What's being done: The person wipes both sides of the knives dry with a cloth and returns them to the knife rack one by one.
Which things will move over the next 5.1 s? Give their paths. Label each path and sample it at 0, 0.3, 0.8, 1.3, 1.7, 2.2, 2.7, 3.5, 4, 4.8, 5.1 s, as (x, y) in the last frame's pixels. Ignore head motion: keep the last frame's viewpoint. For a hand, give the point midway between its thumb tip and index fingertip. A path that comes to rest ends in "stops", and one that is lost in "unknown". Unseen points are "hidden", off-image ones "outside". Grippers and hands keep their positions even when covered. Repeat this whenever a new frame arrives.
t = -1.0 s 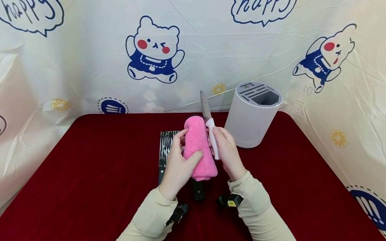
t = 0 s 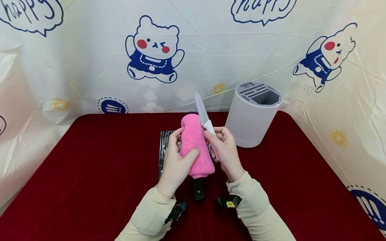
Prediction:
pink cloth: (196, 146) (195, 146) (195, 146) (194, 146) (198, 148) (203, 154) (204, 158) (198, 152) (191, 148) (196, 149) (199, 152)
small white-handled knife: (207, 124) (208, 124) (207, 128) (203, 131) (207, 130) (214, 126) (217, 125) (210, 129) (204, 133) (205, 131) (209, 129)
left hand: (185, 138) (185, 138) (185, 138) (185, 138) (189, 140) (195, 145) (197, 146) (188, 142) (182, 138) (187, 141) (192, 143)
right hand: (202, 132) (201, 133) (200, 133) (197, 131) (200, 129) (207, 125) (211, 125) (203, 130) (196, 136) (198, 130) (201, 128)

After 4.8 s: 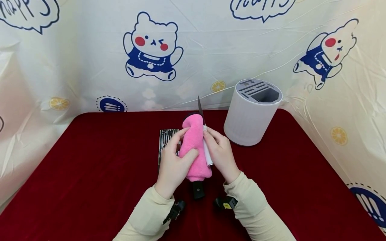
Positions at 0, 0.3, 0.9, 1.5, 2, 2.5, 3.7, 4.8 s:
pink cloth: (195, 147) (198, 150) (204, 158) (205, 166) (205, 163) (201, 158) (194, 145) (193, 144)
small white-handled knife: (204, 129) (209, 127) (216, 124) (217, 122) (217, 122) (211, 124) (208, 121) (213, 115)
left hand: (186, 139) (191, 142) (200, 149) (203, 157) (201, 152) (196, 148) (184, 138) (183, 136)
right hand: (197, 129) (200, 127) (209, 123) (212, 122) (210, 122) (204, 125) (203, 126) (211, 123)

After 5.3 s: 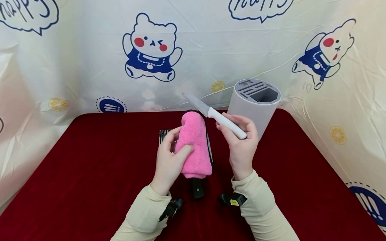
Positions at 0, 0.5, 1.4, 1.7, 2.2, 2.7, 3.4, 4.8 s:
pink cloth: (194, 145) (194, 145) (191, 145) (191, 145) (186, 144) (184, 143) (172, 140) (157, 138)
small white-handled knife: (214, 114) (233, 113) (262, 91) (273, 73) (268, 65) (259, 75) (253, 84) (253, 87)
left hand: (183, 137) (184, 138) (180, 137) (179, 137) (175, 136) (172, 136) (160, 132) (144, 130)
right hand: (221, 121) (244, 115) (276, 74) (283, 54) (269, 44) (257, 58) (248, 72) (251, 90)

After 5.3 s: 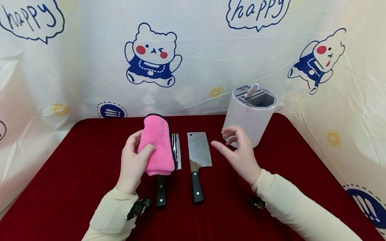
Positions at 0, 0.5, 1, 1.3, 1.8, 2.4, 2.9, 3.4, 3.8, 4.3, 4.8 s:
pink cloth: (157, 145) (158, 149) (159, 151) (159, 153) (160, 153) (161, 153) (163, 154) (171, 159) (181, 161) (188, 162) (187, 162)
cleaver with a hole in the blade: (199, 159) (199, 159) (199, 159) (199, 158) (200, 157) (202, 155) (202, 151) (199, 152) (201, 160) (163, 151) (156, 147)
left hand: (145, 138) (143, 140) (144, 143) (148, 149) (150, 151) (148, 148) (149, 145) (158, 146) (168, 148) (176, 150) (172, 149)
right hand: (212, 139) (189, 177) (189, 182) (189, 183) (193, 183) (201, 179) (205, 176) (202, 176) (202, 179) (201, 185) (199, 184)

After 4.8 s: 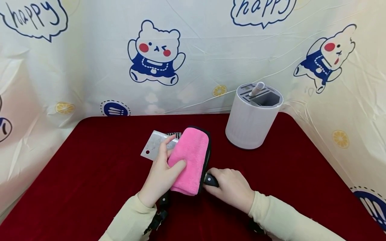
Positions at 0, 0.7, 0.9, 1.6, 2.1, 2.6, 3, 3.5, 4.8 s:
pink cloth: (189, 161) (190, 160) (190, 160) (186, 158) (183, 157) (179, 155) (176, 153) (175, 152) (167, 149)
cleaver with a hole in the blade: (159, 147) (164, 147) (163, 147) (162, 145) (203, 162) (201, 162) (199, 161) (198, 160) (197, 158)
left hand: (175, 148) (188, 156) (187, 157) (183, 154) (180, 153) (176, 151) (172, 149) (171, 148) (162, 144)
right hand: (201, 183) (203, 183) (203, 183) (204, 184) (205, 184) (207, 184) (208, 184) stops

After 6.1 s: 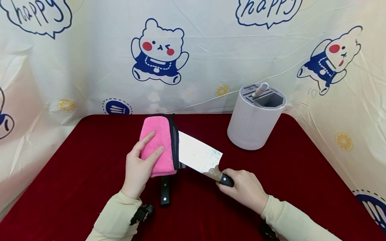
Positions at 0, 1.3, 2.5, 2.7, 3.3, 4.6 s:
pink cloth: (158, 145) (157, 145) (163, 146) (165, 147) (172, 150) (187, 157)
cleaver with a hole in the blade: (201, 156) (202, 152) (201, 156) (201, 156) (201, 158) (207, 162)
left hand: (153, 139) (151, 139) (157, 140) (159, 142) (168, 145) (183, 153)

